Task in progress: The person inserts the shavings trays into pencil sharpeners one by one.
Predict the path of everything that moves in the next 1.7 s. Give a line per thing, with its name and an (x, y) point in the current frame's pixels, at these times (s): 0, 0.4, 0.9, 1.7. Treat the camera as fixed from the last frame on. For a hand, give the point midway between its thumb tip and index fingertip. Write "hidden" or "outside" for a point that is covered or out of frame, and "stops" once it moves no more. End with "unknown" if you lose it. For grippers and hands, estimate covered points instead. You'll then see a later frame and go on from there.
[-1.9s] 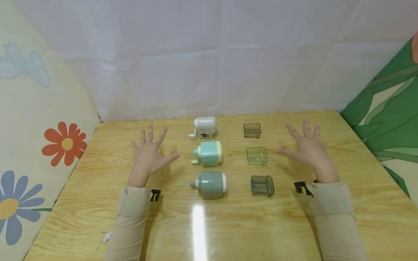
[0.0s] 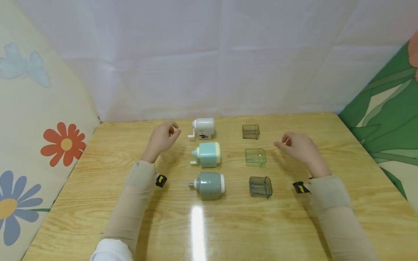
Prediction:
left hand: (188, 130) (195, 121) (204, 119) (210, 121)
right hand: (287, 143) (285, 142) (284, 143) (278, 136)

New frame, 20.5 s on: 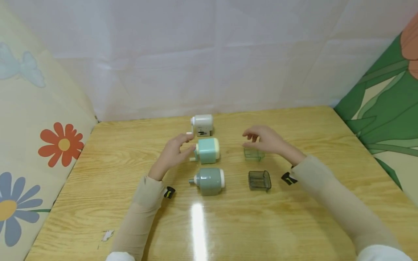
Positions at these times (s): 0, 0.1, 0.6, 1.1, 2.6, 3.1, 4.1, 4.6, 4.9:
clear green shavings tray: (253, 153) (253, 153) (253, 153) (253, 153) (250, 152) (246, 151) (241, 152) (237, 153) (236, 153)
right hand: (251, 141) (255, 143) (267, 147) (268, 150) (263, 150) (259, 151) (253, 152) (250, 152) (249, 152)

